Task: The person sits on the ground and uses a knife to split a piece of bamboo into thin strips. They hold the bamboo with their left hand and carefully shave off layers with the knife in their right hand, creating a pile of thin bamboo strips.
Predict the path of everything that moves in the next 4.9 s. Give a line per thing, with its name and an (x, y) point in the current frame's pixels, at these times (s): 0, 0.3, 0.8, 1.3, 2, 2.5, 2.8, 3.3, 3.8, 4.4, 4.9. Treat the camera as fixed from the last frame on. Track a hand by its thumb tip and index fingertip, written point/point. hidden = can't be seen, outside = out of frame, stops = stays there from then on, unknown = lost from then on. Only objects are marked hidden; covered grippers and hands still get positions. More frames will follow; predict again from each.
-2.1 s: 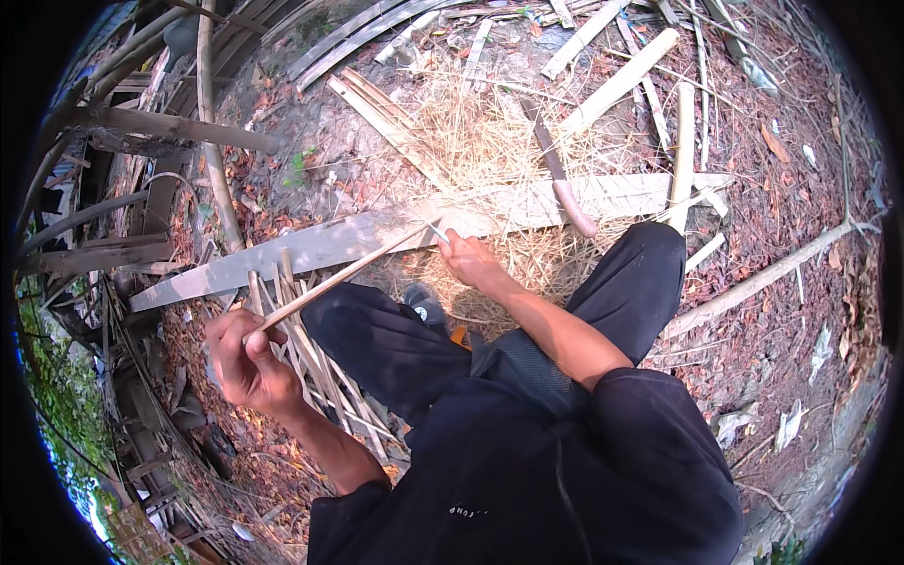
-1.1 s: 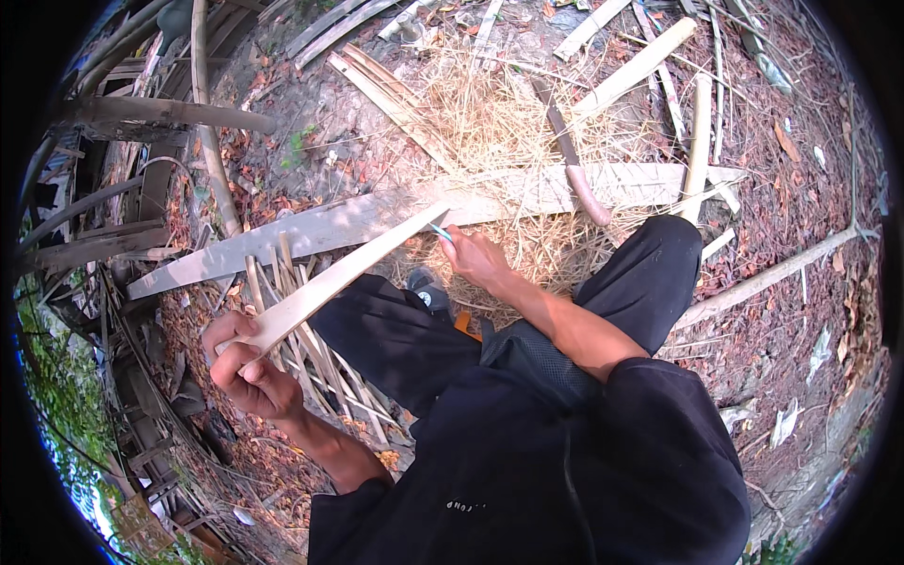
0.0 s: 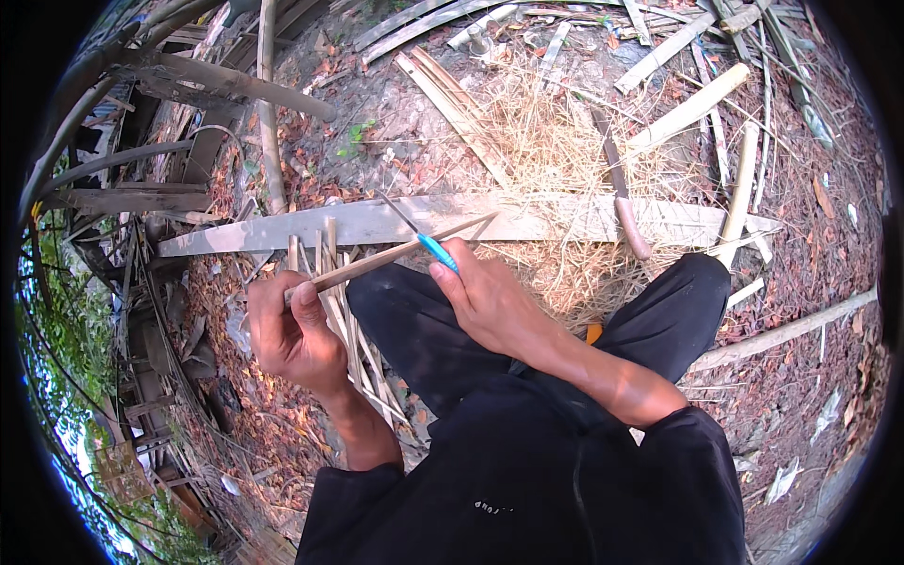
long bamboo strip: (395, 251) (400, 255) (395, 250) (404, 243) (405, 257) (410, 250) (411, 248) (404, 240) (414, 256) (411, 252) (408, 247)
small knife with blue handle: (425, 240) (428, 256) (538, 257) (459, 245) (505, 237) (472, 233) (505, 235) (515, 231) (439, 262) (485, 240) (503, 244)
left hand: (301, 276)/(303, 280) (314, 278)/(311, 276) (303, 278)/(305, 275) (313, 297)/(305, 276) (304, 282)/(302, 265) (299, 277)/(303, 268) (303, 271)/(302, 259) (284, 264)/(285, 252) (338, 285)/(328, 275) (313, 288)/(309, 276) (303, 299)/(297, 278)
right hand: (442, 268)/(453, 255) (445, 281)/(458, 265) (541, 266)/(553, 270) (470, 266)/(484, 260) (509, 248)/(522, 245) (487, 246)/(498, 245) (503, 242)/(516, 243) (520, 242)/(532, 245) (452, 288)/(464, 276) (494, 262)/(505, 258) (510, 261)/(520, 260)

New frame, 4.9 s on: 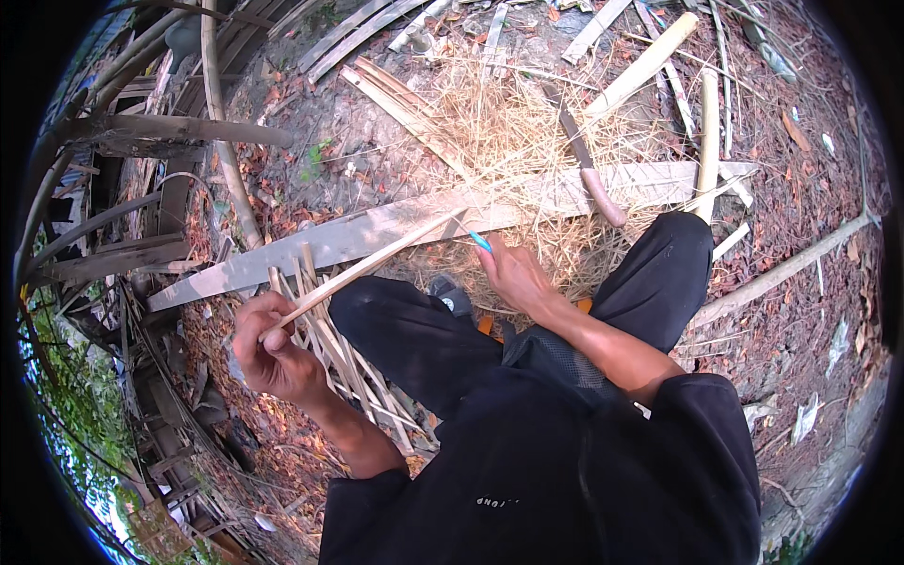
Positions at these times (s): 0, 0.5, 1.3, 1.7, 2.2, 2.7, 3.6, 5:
long bamboo strip: (367, 263) (354, 251) (362, 247) (362, 253) (361, 257) (355, 258) (347, 271) (365, 266)
small knife with blue handle: (475, 237) (442, 229) (478, 228) (488, 220) (496, 227) (491, 226) (431, 260) (428, 249)
left hand: (275, 333)/(268, 313) (236, 304)/(244, 292) (251, 288)/(250, 275) (251, 294)/(251, 281) (253, 302)/(255, 288) (250, 295)/(253, 281) (270, 291)/(273, 290) (282, 290)/(283, 290)
right hand: (484, 253)/(495, 250) (457, 242)/(470, 244) (472, 235)/(484, 237) (489, 232)/(501, 230) (492, 234)/(503, 230) (492, 239)/(505, 238) (437, 288)/(450, 276) (449, 277)/(457, 267)

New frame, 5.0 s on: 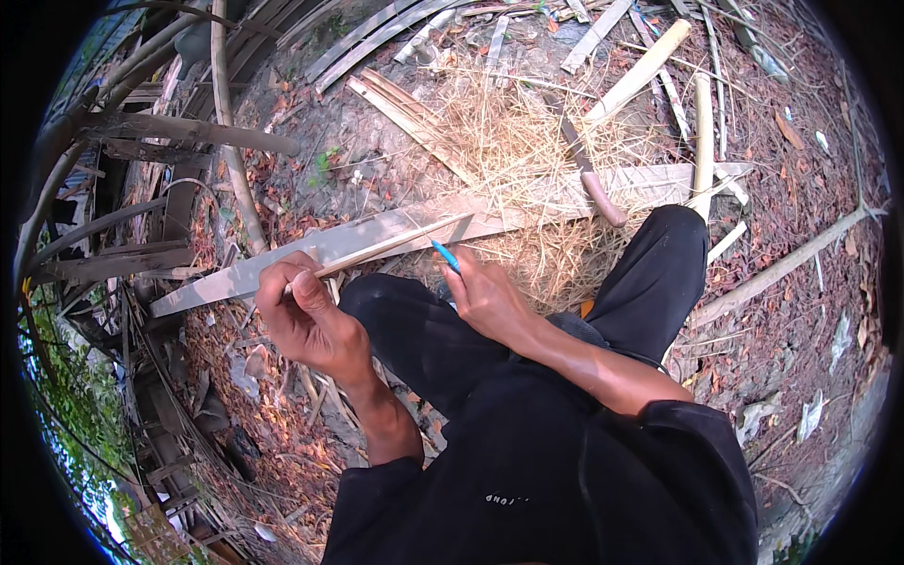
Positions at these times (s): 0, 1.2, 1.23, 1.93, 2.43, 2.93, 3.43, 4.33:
long bamboo strip: (381, 247) (372, 231) (372, 231) (372, 237) (381, 253) (378, 263) (387, 254) (361, 143)
small knife with blue handle: (436, 246) (495, 231) (495, 229) (497, 227) (496, 232) (490, 236) (515, 229) (429, 185)
left hand: (301, 267)/(301, 269) (263, 259)/(261, 255) (265, 256)/(263, 251) (263, 274)/(264, 269) (284, 293)/(282, 284) (280, 312)/(285, 300) (278, 319)/(280, 306) (208, 113)/(214, 96)
right hand: (456, 272)/(464, 264) (491, 241)/(504, 240) (495, 238)/(508, 237) (499, 238)/(512, 234) (495, 237)/(508, 237) (497, 241)/(509, 241) (513, 237)/(528, 237) (428, 202)/(430, 190)

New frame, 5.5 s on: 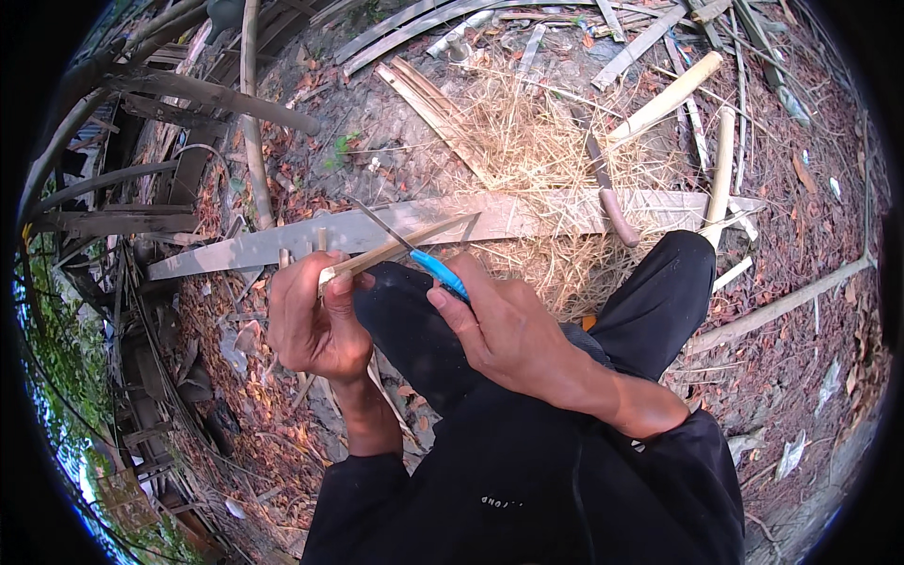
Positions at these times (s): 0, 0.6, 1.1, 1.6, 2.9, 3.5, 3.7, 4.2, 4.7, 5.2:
long bamboo strip: (395, 247) (404, 250) (410, 241) (419, 255) (426, 251) (429, 268) (437, 262) (414, 254) (443, 268) (447, 274)
small knife with blue handle: (418, 256) (491, 234) (488, 237) (514, 238) (505, 235) (488, 231) (519, 239) (491, 225) (498, 221) (500, 234)
left hand: (333, 267)/(331, 253) (332, 269)/(331, 254) (318, 258)/(313, 242) (317, 285)/(318, 274) (321, 266)/(313, 249) (326, 296)/(331, 280) (336, 293)/(330, 275) (315, 300)/(309, 283) (348, 282)/(346, 267) (362, 308)/(359, 287)
right hand: (436, 301)/(451, 283) (493, 252)/(505, 252) (497, 248)/(513, 251) (512, 243)/(526, 244) (506, 248)/(519, 248) (494, 244)/(506, 248) (523, 240)/(533, 241) (492, 241)/(503, 244) (500, 227)/(502, 242) (509, 244)/(521, 246)

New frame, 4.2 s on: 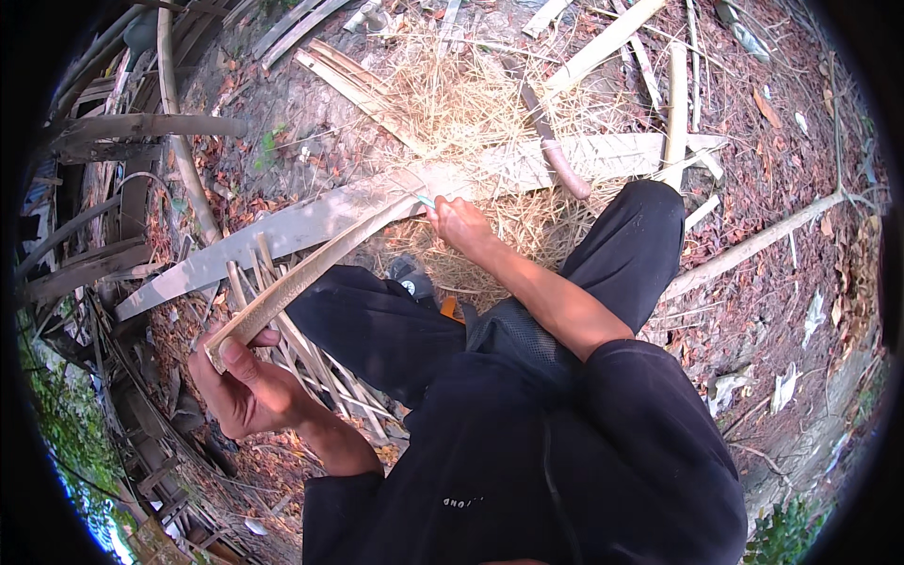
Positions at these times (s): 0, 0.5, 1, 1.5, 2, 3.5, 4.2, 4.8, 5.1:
long bamboo strip: (314, 264) (338, 278) (343, 284) (339, 275) (331, 271) (313, 267) (311, 254) (329, 247) (322, 250)
small knife with blue handle: (424, 201) (430, 195) (435, 208) (441, 184) (454, 194) (359, 277) (371, 242) (418, 221) (439, 215)
left hand: (220, 340)/(216, 319) (240, 317)/(236, 300) (255, 345)/(253, 320) (247, 334)/(240, 311) (237, 338)/(233, 316) (250, 322)/(246, 304) (222, 307)/(211, 287) (230, 310)/(227, 293) (223, 314)/(212, 293)
right hand: (427, 218)/(441, 218) (432, 201)/(439, 216) (446, 218)/(460, 218) (449, 196)/(455, 199) (458, 200)/(470, 202) (390, 296)/(413, 286) (393, 264)/(406, 254) (425, 234)/(436, 232) (443, 223)/(457, 225)

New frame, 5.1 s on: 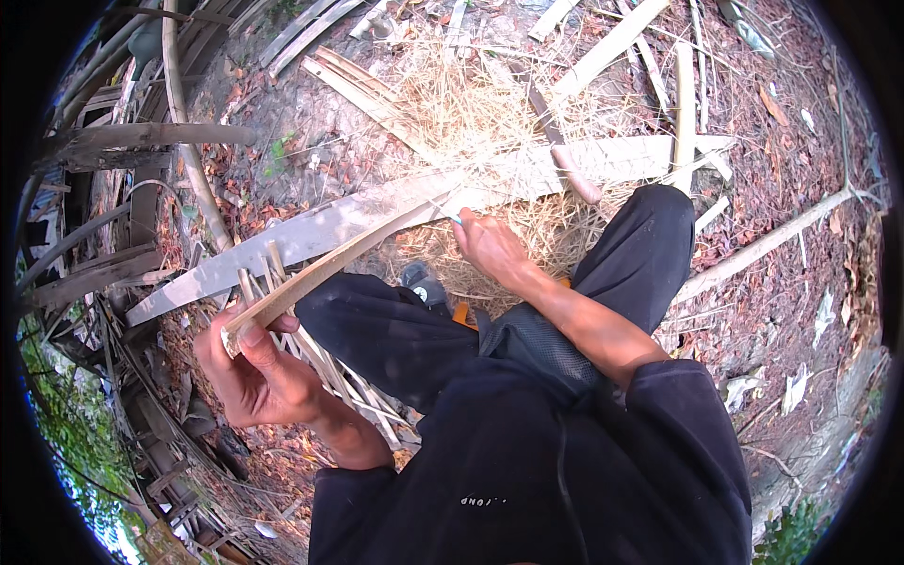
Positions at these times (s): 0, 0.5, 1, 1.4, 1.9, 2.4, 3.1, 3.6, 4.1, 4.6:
long bamboo strip: (339, 258) (338, 268) (348, 268) (315, 277) (337, 288) (334, 264) (336, 274) (336, 272) (348, 249) (350, 244)
small knife with blue handle: (453, 218) (457, 204) (489, 206) (408, 242) (425, 247) (438, 262) (328, 342) (370, 296) (400, 247) (395, 241)
left hand: (239, 323)/(227, 302) (242, 333)/(237, 312) (259, 325)/(254, 303) (246, 320)/(233, 304) (277, 326)/(264, 312) (261, 313)/(250, 295) (281, 323)/(264, 303) (275, 340)/(250, 348) (274, 308)/(251, 323) (259, 297)/(244, 314)
right hand: (458, 226)/(471, 228) (463, 223)/(471, 211) (491, 218)/(502, 221) (430, 279)/(441, 269) (440, 269)/(457, 268) (448, 286)/(469, 287) (361, 384)/(381, 363) (393, 328)/(419, 316) (415, 278)/(433, 274) (410, 274)/(427, 259)

